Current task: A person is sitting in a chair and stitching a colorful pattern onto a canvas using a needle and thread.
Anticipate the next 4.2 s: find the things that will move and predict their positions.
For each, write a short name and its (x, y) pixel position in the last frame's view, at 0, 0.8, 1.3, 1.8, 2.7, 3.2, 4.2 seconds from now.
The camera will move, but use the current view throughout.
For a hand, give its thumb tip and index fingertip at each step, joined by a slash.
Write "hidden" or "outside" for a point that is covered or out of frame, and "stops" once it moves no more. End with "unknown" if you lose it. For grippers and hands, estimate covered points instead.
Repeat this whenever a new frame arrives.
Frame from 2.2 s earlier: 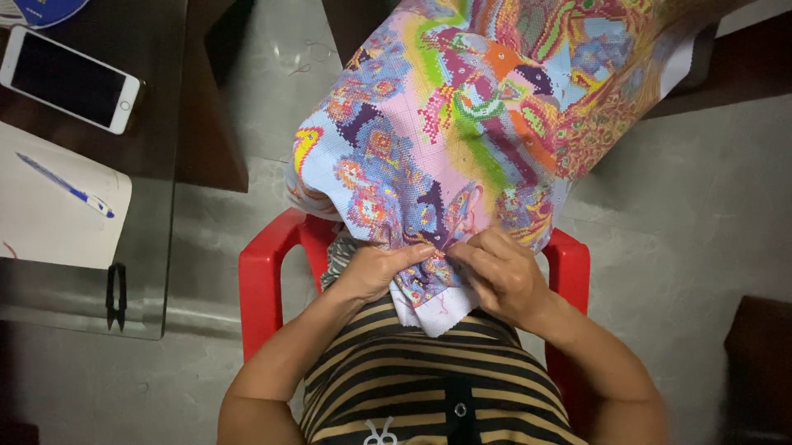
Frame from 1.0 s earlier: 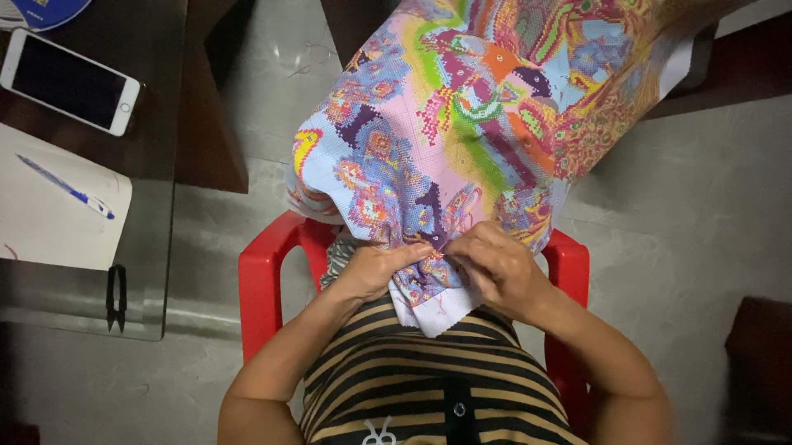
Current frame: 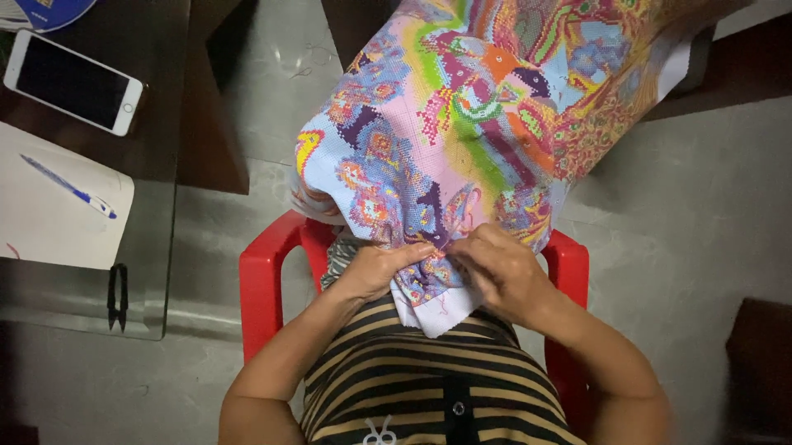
needle with pink thread: (444, 252) (445, 253) (445, 252) (443, 252) (439, 255) (440, 258) (450, 275)
left hand: (414, 255)/(421, 248) (419, 255)/(424, 247) (419, 261)/(424, 251) (424, 260)/(435, 252) (409, 269)/(426, 255) (415, 257)/(429, 253) (443, 262)/(440, 248)
right hand: (459, 255)/(450, 255) (458, 257)/(451, 258) (459, 258)/(451, 258) (455, 262)/(447, 255) (446, 253)/(440, 256) (441, 261)/(447, 250) (449, 298)/(445, 295)

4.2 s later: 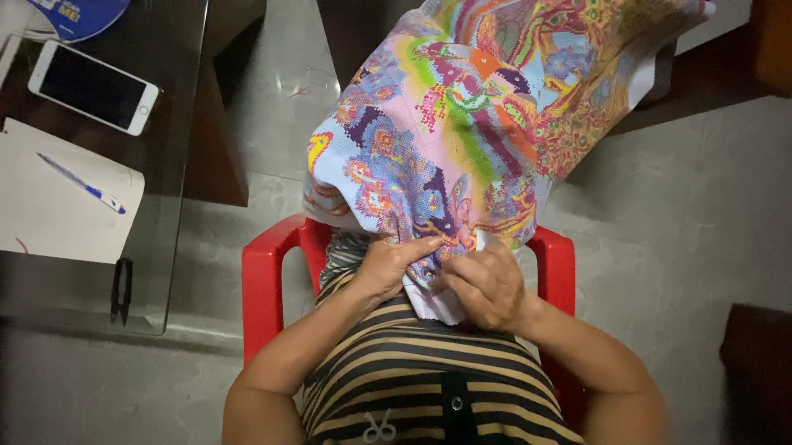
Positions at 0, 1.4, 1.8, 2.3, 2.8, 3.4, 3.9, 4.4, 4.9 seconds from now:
needle with pink thread: (445, 257) (448, 238) (439, 242) stops
left hand: (438, 251)/(436, 240) (415, 262)/(416, 248) (417, 256)/(420, 249) (420, 248)/(418, 248) (420, 256)/(419, 246) (423, 261)/(421, 246) (419, 257)/(420, 251) (428, 260)/(428, 247) (428, 259)/(430, 245)
right hand: (445, 279)/(441, 276) (467, 246)/(452, 240) (451, 251)/(443, 246) (452, 253)/(442, 247) (451, 249)/(441, 244) (447, 247)/(438, 242) (453, 247)/(444, 244) (449, 242)/(441, 240) (446, 240)/(445, 236)

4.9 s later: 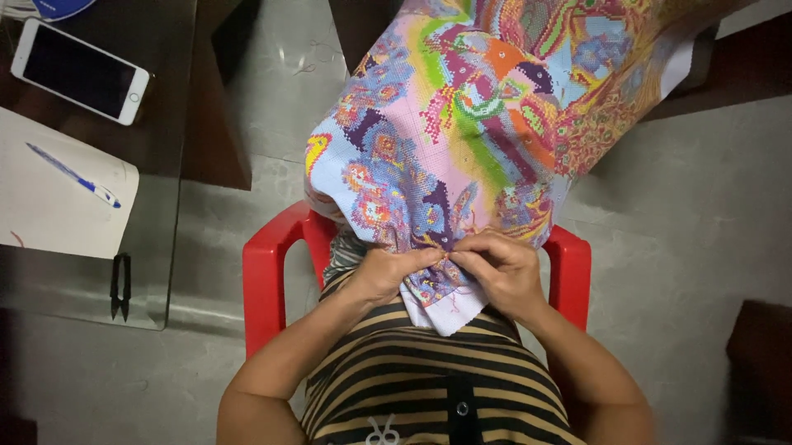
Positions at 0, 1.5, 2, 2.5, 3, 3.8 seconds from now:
left hand: (434, 267)/(436, 251) (427, 260)/(421, 243) (426, 255)/(422, 242) (427, 248)/(424, 242) (428, 257)/(423, 238) (424, 259)/(421, 242)
right hand: (453, 253)/(453, 249) (469, 247)/(450, 247) (456, 253)/(443, 249) stops

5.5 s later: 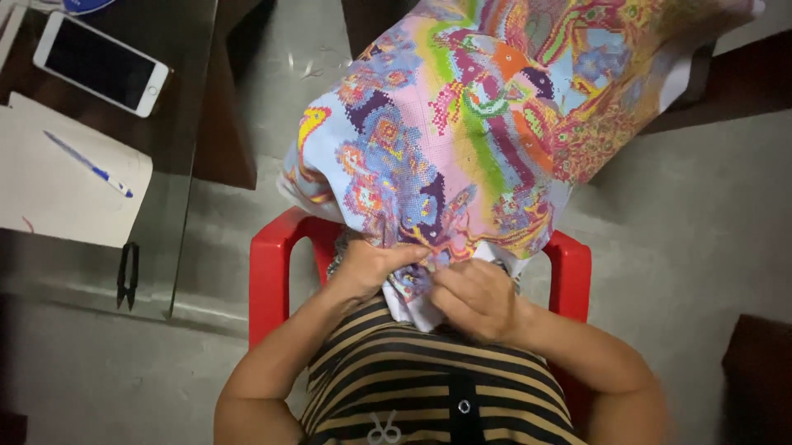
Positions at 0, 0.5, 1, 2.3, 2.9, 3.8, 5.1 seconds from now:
needle with pink thread: (439, 266) (535, 348) (409, 245) (422, 231) (421, 231) (420, 237) (420, 245)
left hand: (423, 263)/(415, 238) (414, 242)/(402, 213) (402, 233)/(395, 210) (408, 239)/(401, 214) (406, 235)/(407, 212) (410, 237)/(406, 212) (414, 240)/(421, 217)
right hand: (434, 290)/(432, 287) (638, 412)/(616, 393) (436, 268)/(411, 248) (436, 239)/(426, 237) (432, 238)/(423, 234) (431, 233)/(423, 235) (429, 242)/(424, 239)

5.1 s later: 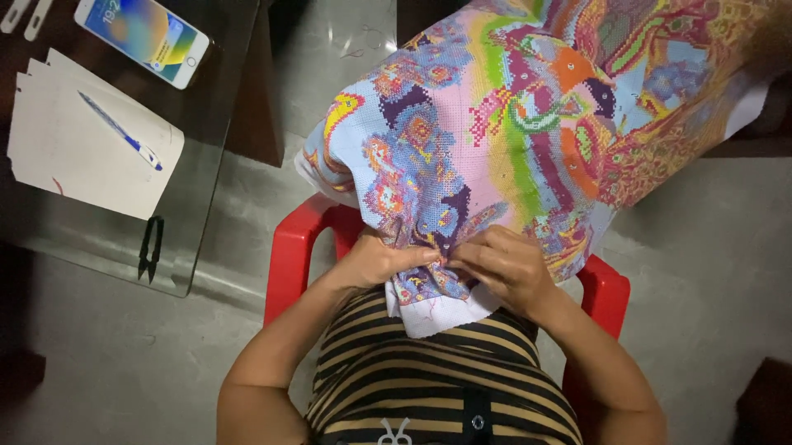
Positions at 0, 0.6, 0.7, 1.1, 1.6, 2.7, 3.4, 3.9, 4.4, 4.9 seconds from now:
colorful cross-stitch canvas: (520, 138) (526, 139) (527, 140) (529, 137) (524, 138) (530, 123) (522, 146) stops
needle with pink thread: (447, 262) (451, 257) (453, 255) (468, 246) (464, 251) hidden (513, 262) (447, 259) (454, 260) (450, 267)
left hand: (441, 257)/(452, 234) (441, 263)/(442, 227) (443, 266)/(445, 229) (445, 254)/(455, 244) (447, 267)/(446, 256) (443, 226)/(427, 196) (440, 264)/(440, 226) (443, 272)/(437, 229) (436, 261)/(434, 232) (440, 264)/(438, 241)
right hand: (456, 260)/(452, 257) (471, 260)/(457, 253) (472, 259)/(457, 250) (481, 252)/(470, 241) (478, 264)/(470, 254) (607, 189)/(605, 181) (562, 247)/(566, 218) (462, 265)/(450, 259) (474, 270)/(463, 260) (462, 280)/(453, 271)

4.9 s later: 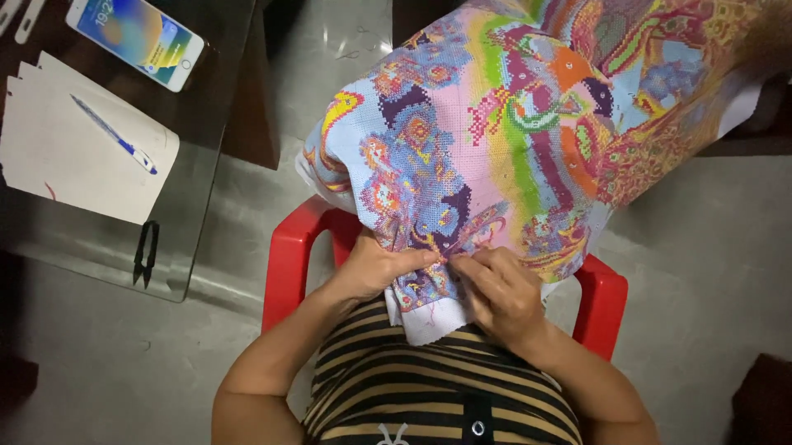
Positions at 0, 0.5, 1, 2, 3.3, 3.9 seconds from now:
needle with pink thread: (448, 260) (447, 258) (445, 257) (447, 260) (488, 337) (463, 262)
right hand: (461, 273)/(452, 264) (458, 272)/(449, 262) (458, 267)/(450, 259) (457, 257)/(444, 257) (517, 347)/(517, 361) (491, 283)/(477, 275)

